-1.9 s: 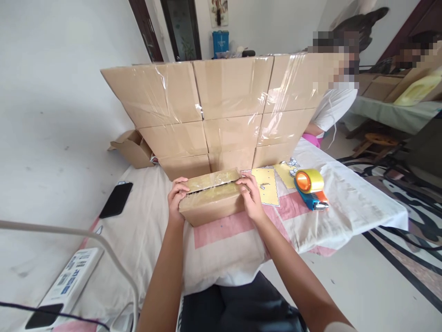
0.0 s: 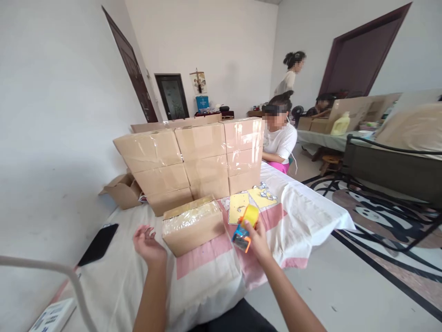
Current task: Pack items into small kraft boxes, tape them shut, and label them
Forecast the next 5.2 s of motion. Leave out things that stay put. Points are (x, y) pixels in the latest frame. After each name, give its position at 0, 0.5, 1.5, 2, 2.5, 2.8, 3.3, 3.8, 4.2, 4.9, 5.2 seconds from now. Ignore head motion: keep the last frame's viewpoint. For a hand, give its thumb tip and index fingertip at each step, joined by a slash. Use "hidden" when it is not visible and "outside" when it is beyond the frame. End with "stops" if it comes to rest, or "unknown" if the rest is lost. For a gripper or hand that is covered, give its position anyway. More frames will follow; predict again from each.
orange and blue tape dispenser with yellow roll: (246, 228) (229, 258) (244, 295) (255, 244) (261, 215) stops
strip of clear tape: hidden hidden hidden hidden (208, 265) (216, 264) (210, 273) (184, 215) (187, 217) hidden hidden
left hand: (146, 232)/(146, 227) (224, 264)/(223, 270) unknown
right hand: (246, 220)/(245, 217) (226, 246)/(226, 249) (262, 261)/(250, 293) unknown

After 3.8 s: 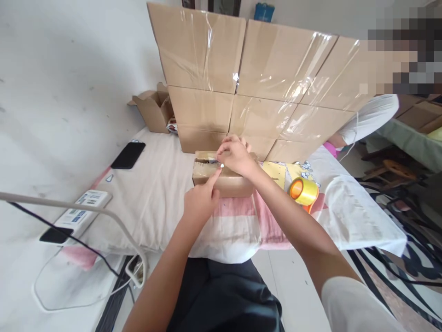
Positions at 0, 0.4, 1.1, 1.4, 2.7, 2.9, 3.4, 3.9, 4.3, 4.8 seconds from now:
left hand: (211, 191)/(216, 171) (210, 196)/(212, 176) (201, 197)/(198, 183) (200, 197)/(197, 186) (200, 194)/(196, 189) (200, 194)/(196, 190) (200, 194)/(196, 190) (186, 193)/(183, 191) stops
right hand: (214, 158)/(216, 159) (276, 145)/(274, 141) (259, 171)/(261, 169) (261, 169)/(261, 169) (257, 169)/(260, 164) (257, 171)/(260, 165) (260, 181)/(257, 176) (258, 176)/(258, 176) (254, 176)/(256, 173) (251, 176)/(256, 173)

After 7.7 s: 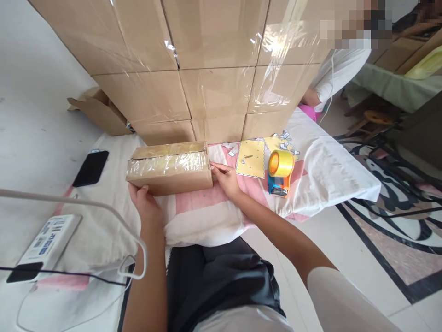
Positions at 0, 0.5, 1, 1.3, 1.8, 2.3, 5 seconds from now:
small taped kraft box: (171, 169) (189, 160) (384, 195) (355, 158) (324, 123) (313, 114) (313, 114)
small kraft box with flaps: (102, 112) (102, 112) (102, 112) (102, 112) (102, 112) (102, 112) (107, 190)
left hand: (149, 186)/(141, 173) (161, 178)/(157, 169) (365, 132)/(355, 143) (330, 147)/(332, 143) (226, 169)/(228, 180) (229, 161)/(231, 173) (61, 219)/(78, 219)
right hand: (211, 167)/(208, 164) (248, 181)/(244, 198) (356, 229)/(376, 218) (334, 192)/(360, 181) (320, 151)/(334, 140) (305, 126)/(306, 129) (142, 230)/(131, 232)

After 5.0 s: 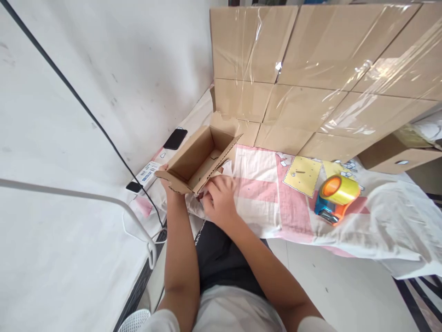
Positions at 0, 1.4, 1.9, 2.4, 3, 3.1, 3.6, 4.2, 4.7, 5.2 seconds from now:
small kraft box with flaps: (200, 157) hidden (256, 176) (256, 175) (254, 173) (255, 173) (251, 173) (253, 170) stops
red and white patterned packet: (220, 173) (250, 173) (256, 176) (252, 176) (251, 180) (252, 180) hidden hidden hidden hidden
right hand: (210, 193)/(204, 190) (265, 165)/(265, 171) (327, 166)/(334, 155) (287, 171)/(291, 159) (282, 202)/(284, 174) (275, 200)/(282, 175) (280, 180)/(283, 164) (278, 182)/(281, 166) (279, 180)/(281, 167) (278, 182)/(275, 179)

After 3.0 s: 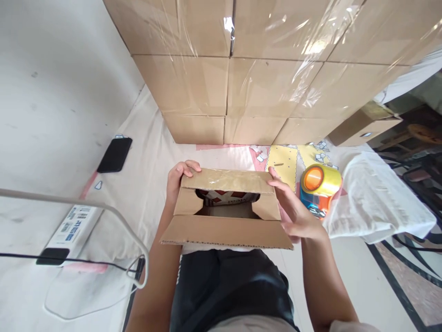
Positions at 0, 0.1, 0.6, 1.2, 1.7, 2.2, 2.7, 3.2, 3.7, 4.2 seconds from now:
orange and blue tape dispenser with yellow roll: (319, 189) (319, 189) (319, 189) (319, 189) (319, 189) (319, 189) (319, 189) (319, 189) (319, 187) (306, 207)
small kraft box with flaps: (228, 206) (229, 205) (224, 195) (222, 196) (224, 195) (222, 197) (222, 194) (224, 198) (226, 197) (219, 182)
left hand: (182, 165)/(188, 179) (180, 165)/(188, 179) (151, 205)/(180, 195) (238, 215)/(234, 200) (238, 215)/(234, 199) (234, 211)/(230, 200) (236, 211)/(229, 199) (236, 212)/(230, 199) (235, 211)/(232, 197) (229, 191)/(223, 180)
right hand: (271, 226)/(266, 184) (263, 229)/(264, 185) (262, 195)/(262, 173) (261, 198)/(260, 177) (262, 198)/(262, 178) (261, 198)/(257, 196) (262, 198)/(253, 200) (261, 202)/(253, 201) (310, 183)/(338, 170) (319, 208)/(328, 184)

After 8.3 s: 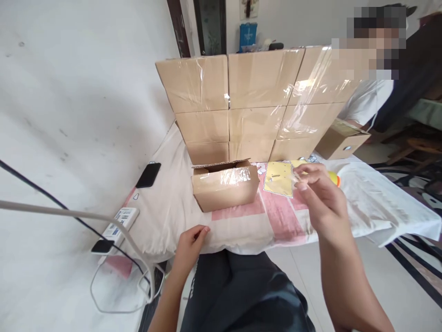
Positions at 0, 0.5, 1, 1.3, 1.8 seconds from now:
strip of clear tape: (296, 185) (250, 185) (233, 174) (232, 174) hidden
left hand: (209, 225)/(210, 231) (236, 190)/(229, 164) (229, 193)/(234, 176) (228, 193)/(234, 179) (230, 203)/(235, 190)
right hand: (295, 184)/(295, 188) (250, 173)/(254, 179) (233, 165)/(238, 170) (233, 167)/(240, 166) (297, 160)/(300, 164)

